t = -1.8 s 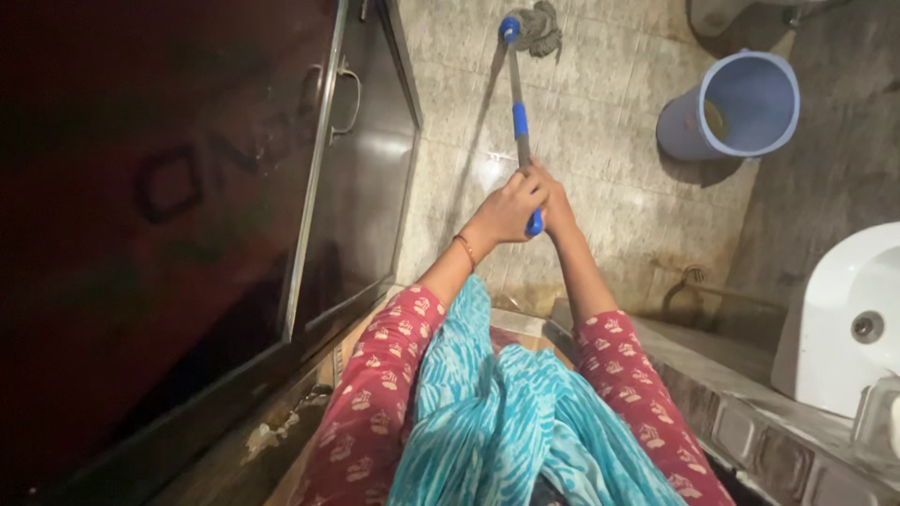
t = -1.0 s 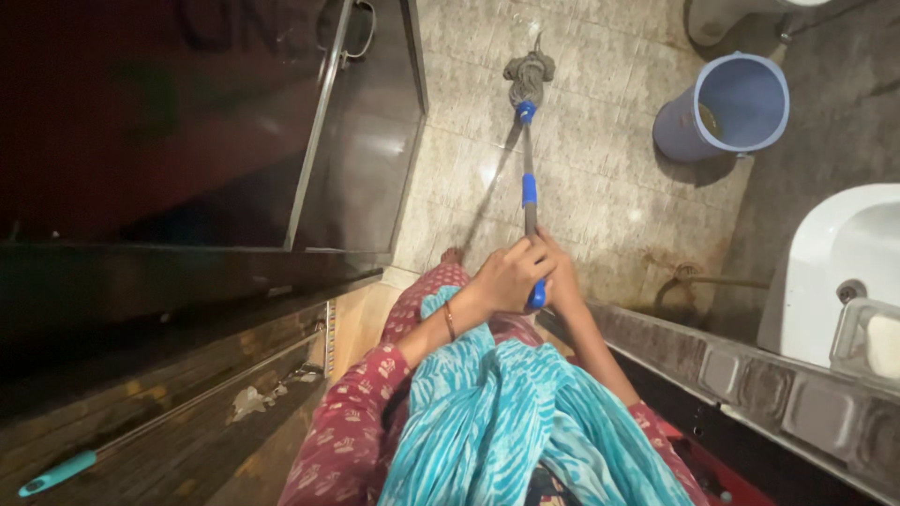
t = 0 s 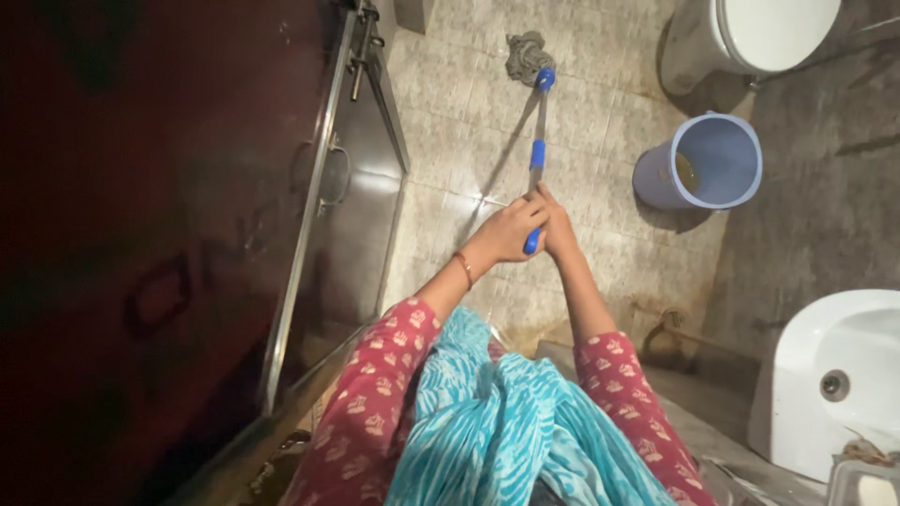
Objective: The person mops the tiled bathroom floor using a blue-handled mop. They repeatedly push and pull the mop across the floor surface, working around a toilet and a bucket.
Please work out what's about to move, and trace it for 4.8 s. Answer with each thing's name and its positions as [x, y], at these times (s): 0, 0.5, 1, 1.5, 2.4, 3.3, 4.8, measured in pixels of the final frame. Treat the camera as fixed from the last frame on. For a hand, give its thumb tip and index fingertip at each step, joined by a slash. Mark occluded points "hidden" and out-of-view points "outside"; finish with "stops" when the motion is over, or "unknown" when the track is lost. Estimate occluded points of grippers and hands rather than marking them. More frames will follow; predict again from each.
blue-handled string mop: [539, 153] [523, 197] [530, 143] [545, 51] [537, 137] [553, 61] [552, 67]
left hand: [542, 235]/[543, 222] [537, 300]/[541, 283] [539, 239]/[538, 226] [545, 139]/[547, 124] [546, 228]/[546, 216] [549, 152]/[545, 135] [546, 158]/[547, 141]
right hand: [526, 211]/[524, 196] [517, 267]/[517, 253] [516, 216]/[514, 203] [526, 126]/[523, 114] [522, 214]/[524, 188] [530, 138]/[530, 126] [525, 150]/[523, 145]

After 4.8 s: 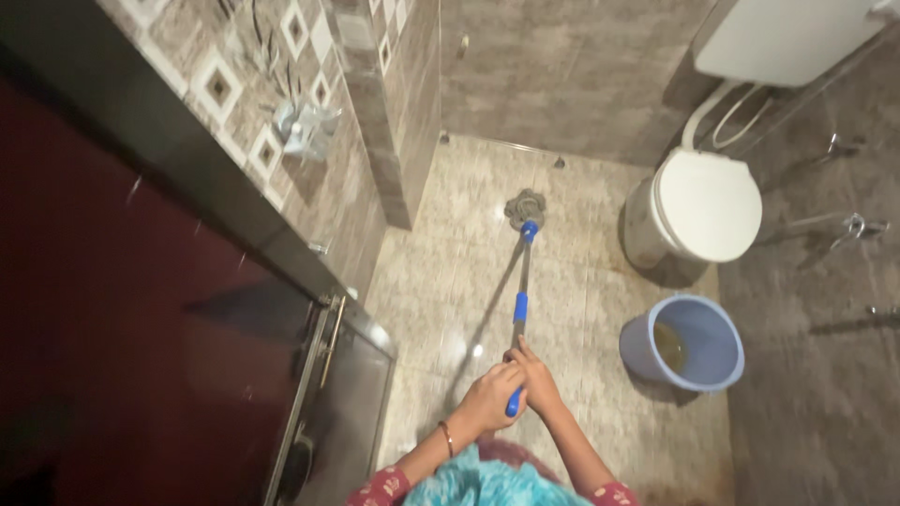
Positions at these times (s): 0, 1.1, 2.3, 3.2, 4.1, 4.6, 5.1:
blue-handled string mop: [520, 306] [514, 356] [518, 294] [517, 348] [521, 306] [519, 376] [522, 337]
left hand: [524, 394]/[523, 379] [532, 458]/[527, 444] [524, 382]/[521, 367] [525, 453]/[525, 438] [525, 395]/[523, 382] [530, 489]/[524, 475] [525, 429]/[523, 416]
right hand: [507, 369]/[505, 365] [507, 420]/[506, 404] [511, 356]/[508, 348] [508, 412]/[505, 402] [511, 368]/[510, 360] [509, 442]/[508, 429] [509, 395]/[508, 386]

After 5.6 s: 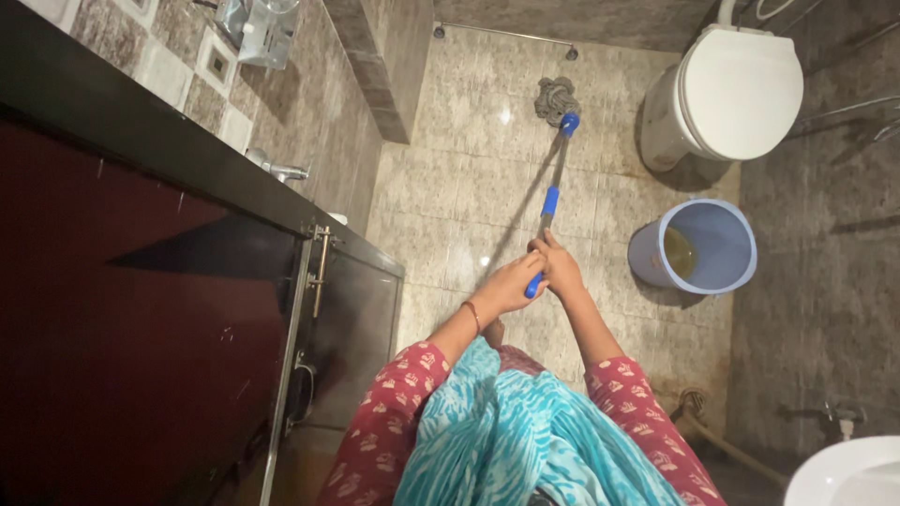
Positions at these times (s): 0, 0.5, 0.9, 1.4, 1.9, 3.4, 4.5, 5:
blue-handled string mop: [551, 200] [539, 261] [532, 294] [545, 233] [560, 203] [536, 214] [543, 313] [556, 254]
left hand: [547, 286]/[543, 271] [548, 368]/[537, 348] [534, 391]/[534, 379] [538, 316]/[535, 303] [552, 283]/[547, 268] [543, 308]/[541, 292] [549, 421]/[547, 407] [560, 347]/[559, 332]
right hand: [531, 262]/[531, 254] [526, 328]/[524, 312] [518, 358]/[514, 342] [525, 292]/[522, 280] [537, 260]/[534, 250] [521, 283]/[520, 275] [523, 378]/[522, 366] [539, 312]/[539, 304]

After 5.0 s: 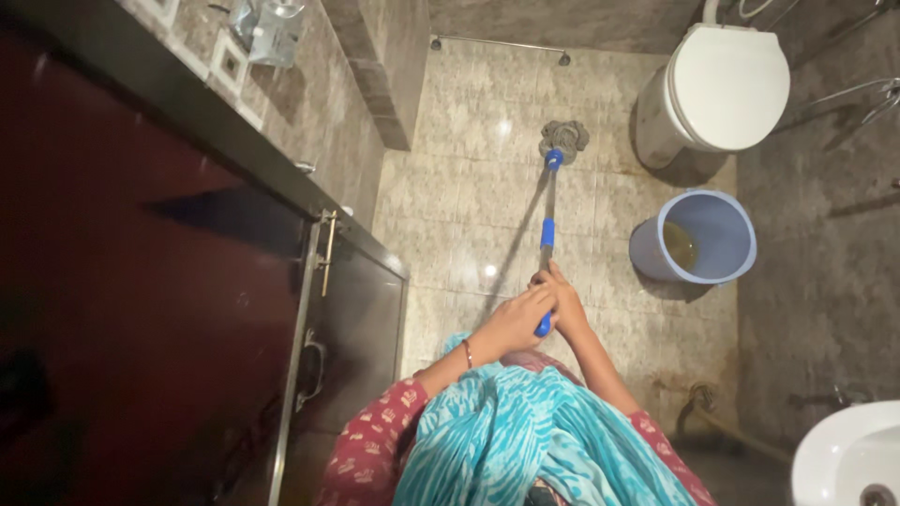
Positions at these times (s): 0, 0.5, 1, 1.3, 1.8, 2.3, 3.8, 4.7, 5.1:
blue-handled string mop: [547, 232] [552, 202] [547, 269] [547, 287] [552, 234] [565, 203] [561, 212] [515, 261] [488, 256]
left hand: [554, 320]/[552, 305] [551, 286]/[551, 268] [551, 364]/[544, 347] [553, 381]/[549, 371] [550, 325]/[543, 314] [560, 288]/[560, 264] [550, 293]/[550, 276] [507, 344]/[509, 329] [489, 344]/[490, 334]
right hand: [534, 292]/[534, 285] [540, 258]/[538, 249] [533, 331]/[531, 319] [531, 347]/[529, 333] [536, 297]/[534, 287] [549, 258]/[547, 249] [540, 266]/[539, 259] [498, 314]/[494, 303] [473, 315]/[472, 306]

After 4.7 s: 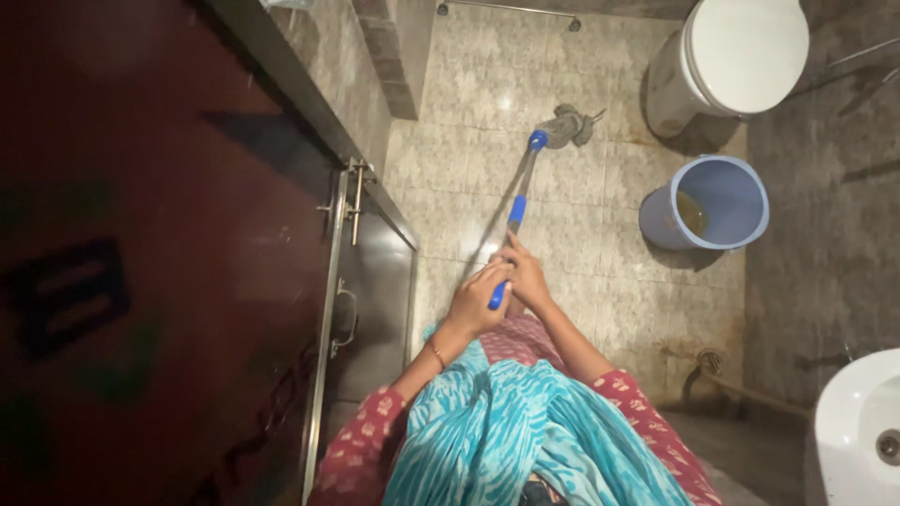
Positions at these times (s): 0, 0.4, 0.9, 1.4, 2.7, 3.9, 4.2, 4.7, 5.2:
blue-handled string mop: [517, 209] [490, 206] [505, 138] [516, 161] [543, 159] [534, 251] [535, 227] [542, 172] [519, 198]
left hand: [509, 287]/[511, 274] [492, 288]/[492, 278] [517, 210]/[516, 196] [524, 251]/[524, 231] [546, 238]/[543, 218] [545, 337]/[541, 328] [544, 311]/[541, 299] [548, 252]/[544, 229] [522, 279]/[520, 258]
right hand: [501, 267]/[496, 256] [475, 269]/[475, 260] [497, 201]/[498, 196] [511, 230]/[510, 222] [525, 220]/[526, 214] [526, 309]/[520, 292] [528, 287]/[523, 274] [532, 232]/[530, 218] [510, 261]/[505, 250]

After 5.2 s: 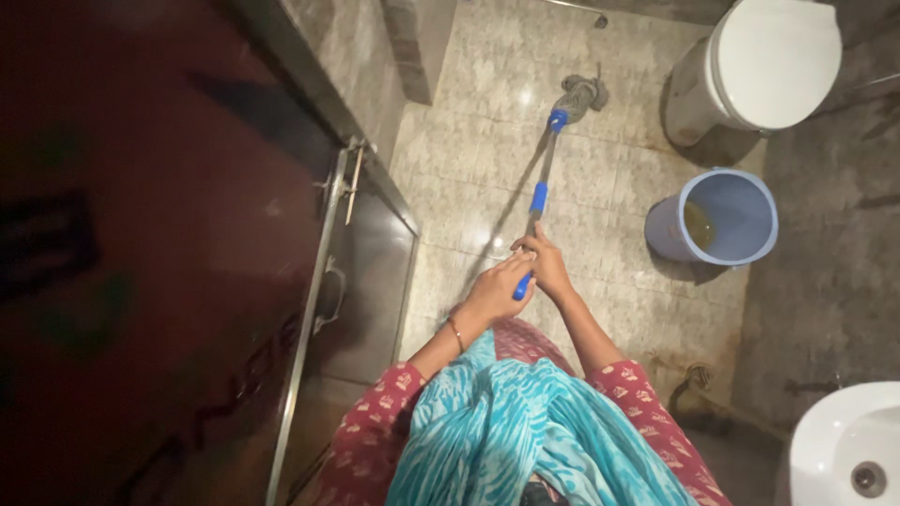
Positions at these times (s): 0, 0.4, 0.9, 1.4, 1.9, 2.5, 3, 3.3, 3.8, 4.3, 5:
blue-handled string mop: [539, 197] [487, 227] [489, 197] [505, 138] [519, 204] [529, 244] [535, 190] [548, 166] [535, 228] [527, 257] [546, 166]
left hand: [533, 282]/[534, 260] [478, 318]/[478, 302] [496, 282]/[496, 269] [514, 209]/[512, 193] [523, 293]/[522, 275] [533, 332]/[535, 314] [535, 270]/[534, 249] [543, 253]/[545, 222] [537, 328]/[531, 311] [531, 352]/[525, 347] [541, 240]/[535, 215]
right hand: [521, 260]/[517, 249] [472, 293]/[468, 280] [485, 257]/[481, 251] [499, 189]/[499, 187] [510, 260]/[509, 255] [520, 300]/[514, 283] [522, 247]/[518, 236] [532, 223]/[532, 208] [519, 292]/[518, 277] [510, 313]/[511, 302] [528, 217]/[529, 210]

